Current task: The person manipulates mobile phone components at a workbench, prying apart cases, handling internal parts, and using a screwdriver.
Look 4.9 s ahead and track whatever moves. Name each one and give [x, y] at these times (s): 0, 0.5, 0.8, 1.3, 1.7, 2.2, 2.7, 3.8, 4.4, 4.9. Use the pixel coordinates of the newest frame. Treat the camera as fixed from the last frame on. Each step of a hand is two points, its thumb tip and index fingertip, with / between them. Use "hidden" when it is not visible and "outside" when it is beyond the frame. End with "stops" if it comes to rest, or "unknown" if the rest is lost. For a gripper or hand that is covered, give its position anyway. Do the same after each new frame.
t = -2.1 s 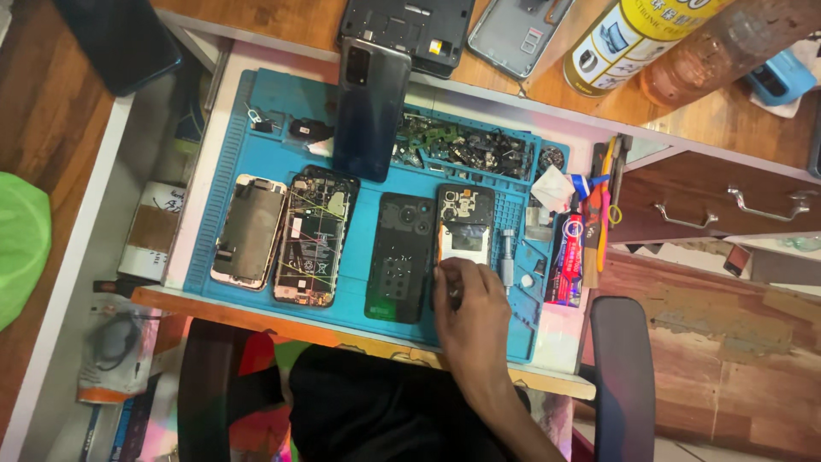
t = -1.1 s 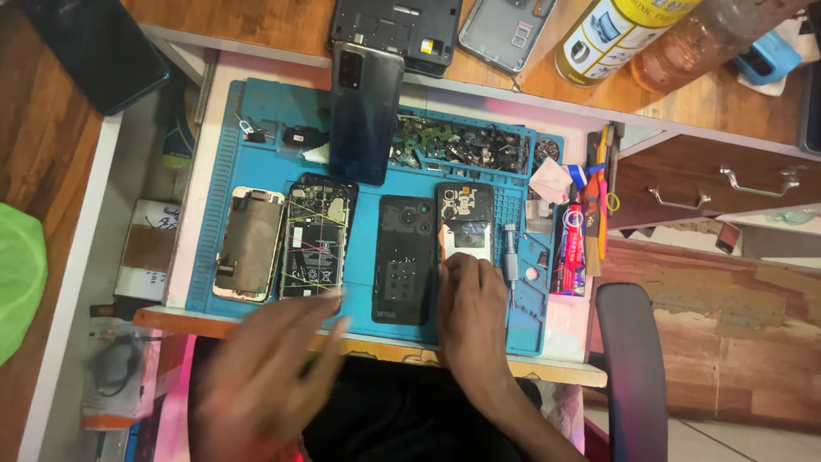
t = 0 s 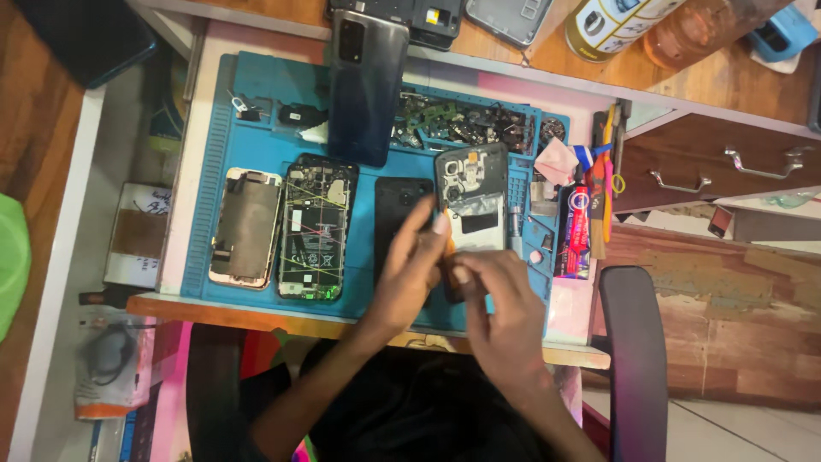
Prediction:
backless phone with cracked black screen: [472, 218] [428, 205] [423, 203] [396, 207] [378, 207] [369, 201] [378, 210] [374, 212] [437, 248] [446, 245]
left hand: [441, 223]/[448, 199] [387, 219]/[409, 176] [389, 229]/[393, 181] [381, 236]/[344, 164] [332, 228]/[312, 163] [309, 224]/[312, 161] [385, 264]/[335, 154] [393, 261]/[337, 167] [387, 263]/[357, 199] [406, 263]/[386, 246]
right hand: [464, 271]/[464, 257] [432, 256]/[439, 237] [430, 244]/[433, 214] [421, 260]/[421, 209] [396, 265]/[410, 227] [398, 269]/[392, 253] [464, 248]/[477, 215] [465, 260]/[454, 223] [531, 228]/[475, 223] [500, 245]/[494, 237]

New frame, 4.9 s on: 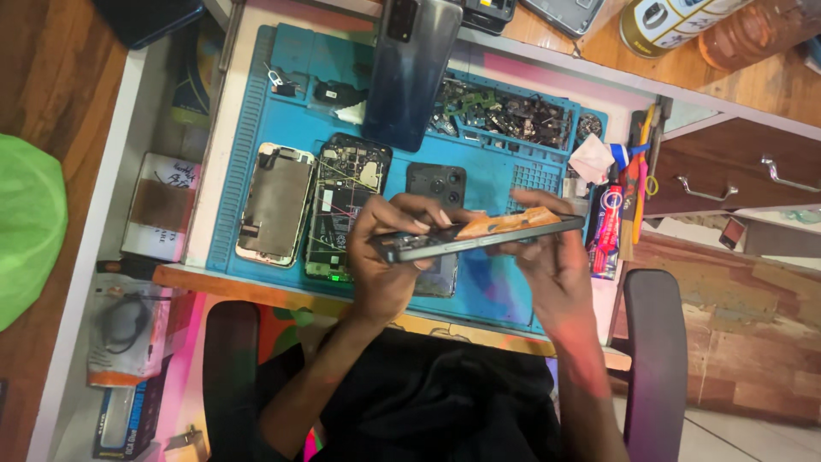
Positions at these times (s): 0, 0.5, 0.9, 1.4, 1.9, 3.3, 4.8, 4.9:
backless phone with cracked black screen: [477, 235] [479, 239] [420, 212] [401, 207] [363, 188] [335, 180] [324, 180] [323, 178]
small thin metal pry blade: [575, 199] hidden hidden hidden hidden [409, 235] hidden hidden
left hand: [438, 251]/[416, 232] [474, 268]/[461, 204] [430, 224]/[437, 194] [413, 225]/[413, 186] [378, 203]/[375, 176] [391, 209]/[332, 149] [370, 194]/[327, 171] [370, 193]/[325, 170]
right hand: [531, 238]/[525, 230] [558, 188]/[526, 189] [570, 208]/[569, 188] [582, 212]/[567, 194] [579, 212]/[572, 196] [422, 248]/[423, 225] [406, 232]/[411, 221] [402, 232]/[407, 225]

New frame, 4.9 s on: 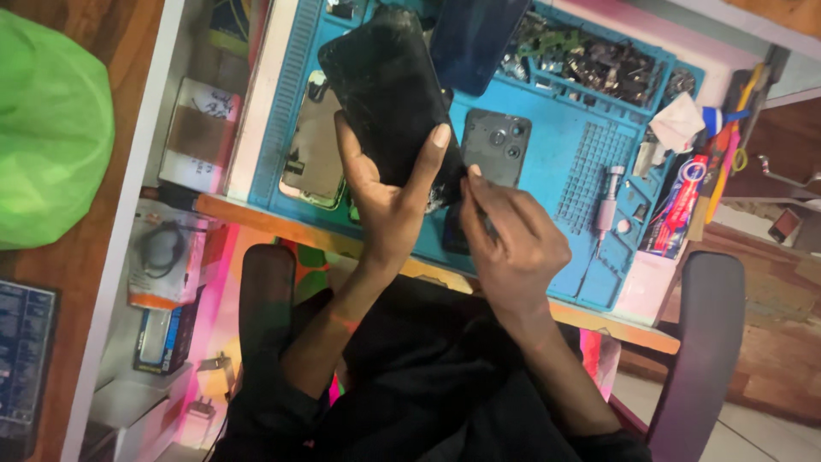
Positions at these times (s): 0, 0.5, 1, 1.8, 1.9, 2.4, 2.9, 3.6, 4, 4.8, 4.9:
backless phone with cracked black screen: [391, 110] [399, 115] [415, 117] [425, 124] [427, 123] [436, 122] [436, 124] [445, 129] [432, 131] stops
left hand: [441, 133]/[393, 101] [445, 136]/[404, 103] [460, 146]/[419, 104] [465, 155]/[432, 102] [465, 153]/[431, 104] [472, 156]/[437, 100] [473, 153]/[438, 103] [477, 160]/[449, 115] [467, 156]/[439, 104] [466, 152]/[435, 96] [462, 151]/[431, 95]
right hand: [466, 182]/[476, 173] [481, 181]/[480, 165] [483, 195]/[482, 186] [483, 215]/[488, 207] [484, 210]/[495, 200] [478, 220]/[488, 198] [482, 212]/[488, 182] [476, 219]/[467, 179] [484, 213]/[475, 181] [498, 205]/[484, 185] [507, 201]/[496, 179]

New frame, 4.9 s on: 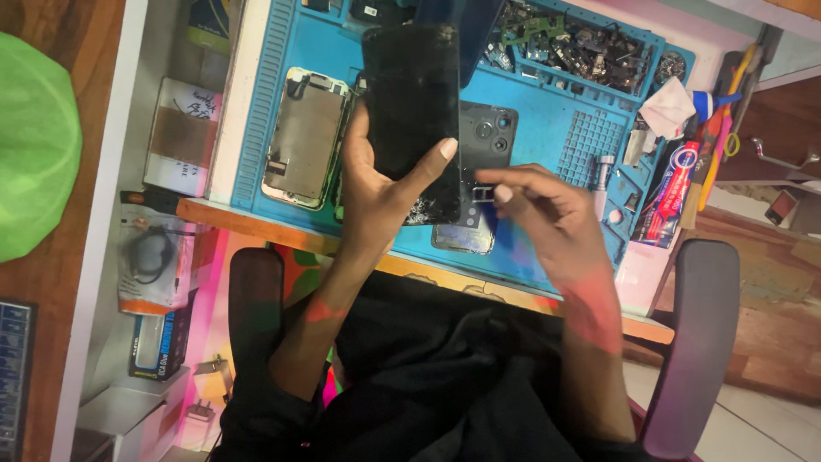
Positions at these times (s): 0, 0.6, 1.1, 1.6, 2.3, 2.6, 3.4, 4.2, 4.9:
backless phone with cracked black screen: [413, 122] [399, 118] [397, 119] [394, 118] [392, 115] [388, 114] [403, 118] [394, 113] [401, 157]
small thin metal pry blade: hidden [538, 185] [499, 187] [468, 205] [469, 202] [463, 196] [470, 187] [467, 185] [487, 172]
left hand: [449, 146]/[416, 89] [421, 137]/[409, 95] [430, 143]/[404, 90] [441, 157]/[397, 85] [445, 151]/[396, 89] [449, 150]/[390, 89] [448, 149]/[401, 99] [442, 140]/[398, 90] [426, 157]/[415, 125]
right hand: [497, 195]/[486, 174] [538, 177]/[528, 142] [502, 190]/[491, 178] [481, 205]/[485, 187] [472, 206]/[485, 191] [466, 200]/[479, 199] [475, 196]/[479, 185] [474, 188]/[479, 176] [497, 179]/[508, 154]

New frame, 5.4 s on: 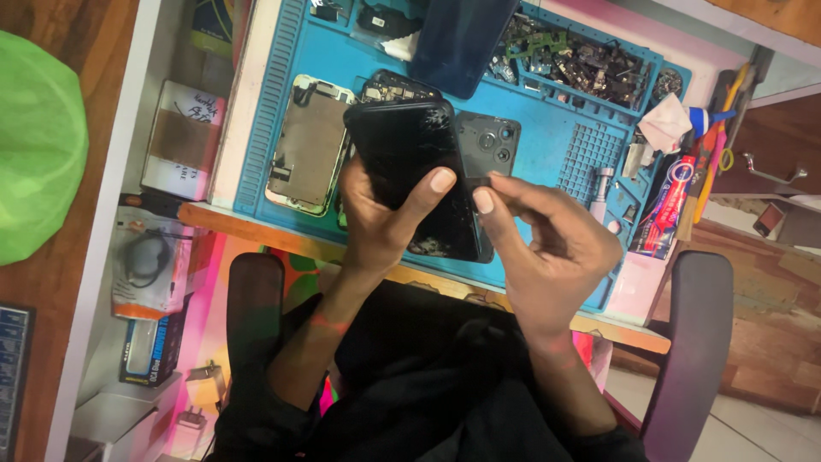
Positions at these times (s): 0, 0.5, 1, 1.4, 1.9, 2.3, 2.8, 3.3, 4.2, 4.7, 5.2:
backless phone with cracked black screen: [410, 175] [423, 192] [431, 202] [440, 201] [451, 216] [454, 215] [460, 217] [473, 217] [488, 238] [496, 254] [495, 257]
small thin metal pry blade: [476, 187] [488, 189] [494, 195] [504, 208] [523, 169] [531, 193] [537, 204] [543, 192] [559, 224] [573, 251] [569, 258]
left hand: [444, 176]/[435, 150] [461, 201]/[445, 163] [469, 207]/[464, 177] [473, 202]/[465, 170] [477, 227]/[475, 182] [480, 233]/[477, 186] [485, 237]/[481, 180] [496, 244]/[480, 200] [502, 269]/[486, 222] [498, 282]/[488, 238] [496, 287]/[486, 241]
right hand: [487, 197]/[504, 175] [494, 198]/[507, 179] [499, 202]/[504, 186] [503, 209]/[522, 199] [534, 179]/[545, 164] [548, 190]/[562, 175] [551, 199]/[571, 184] [550, 197]/[565, 192] [574, 222]/[586, 217] [588, 239]/[596, 225] [584, 253]/[603, 238]

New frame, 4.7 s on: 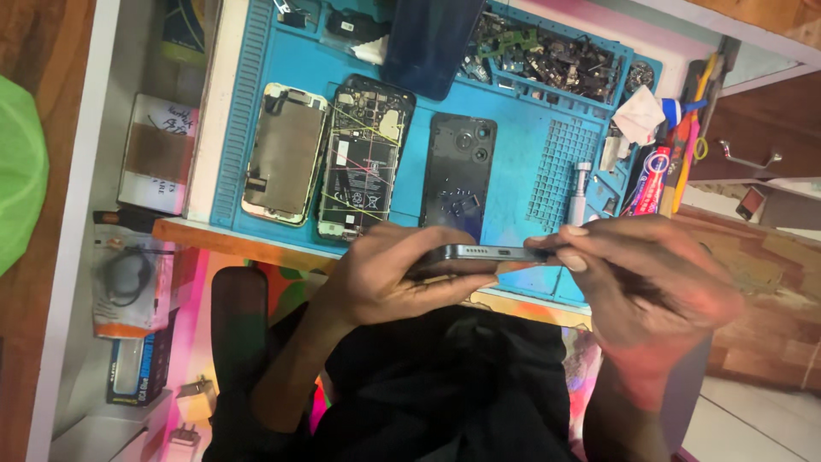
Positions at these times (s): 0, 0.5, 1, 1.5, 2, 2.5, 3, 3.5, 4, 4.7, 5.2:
backless phone with cracked black screen: [477, 259] [476, 262] [478, 263] [486, 277] [492, 276] [499, 272] [494, 266] [496, 276] [495, 288] [463, 267] [482, 273]
small thin metal pry blade: [552, 254] [550, 261] [551, 262] [553, 264] [561, 265] [568, 264] [558, 255] [546, 263] [541, 272] [536, 259] [533, 250]
left hand: [481, 287]/[468, 243] [479, 293]/[467, 246] [483, 292]/[472, 248] [490, 301]/[481, 262] [491, 305]/[484, 261] [501, 302]/[493, 263] [491, 294]/[478, 266] [481, 301]/[475, 270] [488, 315]/[484, 273] [468, 304]/[458, 241] [486, 308]/[479, 260]
right hand: [567, 241]/[574, 228] [565, 255]/[582, 239] [563, 263]/[577, 261] [572, 263]/[579, 246] [573, 263]/[586, 247] [578, 265]/[591, 246] [574, 276]/[586, 259] [568, 291]/[556, 268] [567, 280]/[564, 265] [630, 221]/[628, 215] [551, 251]/[555, 226]

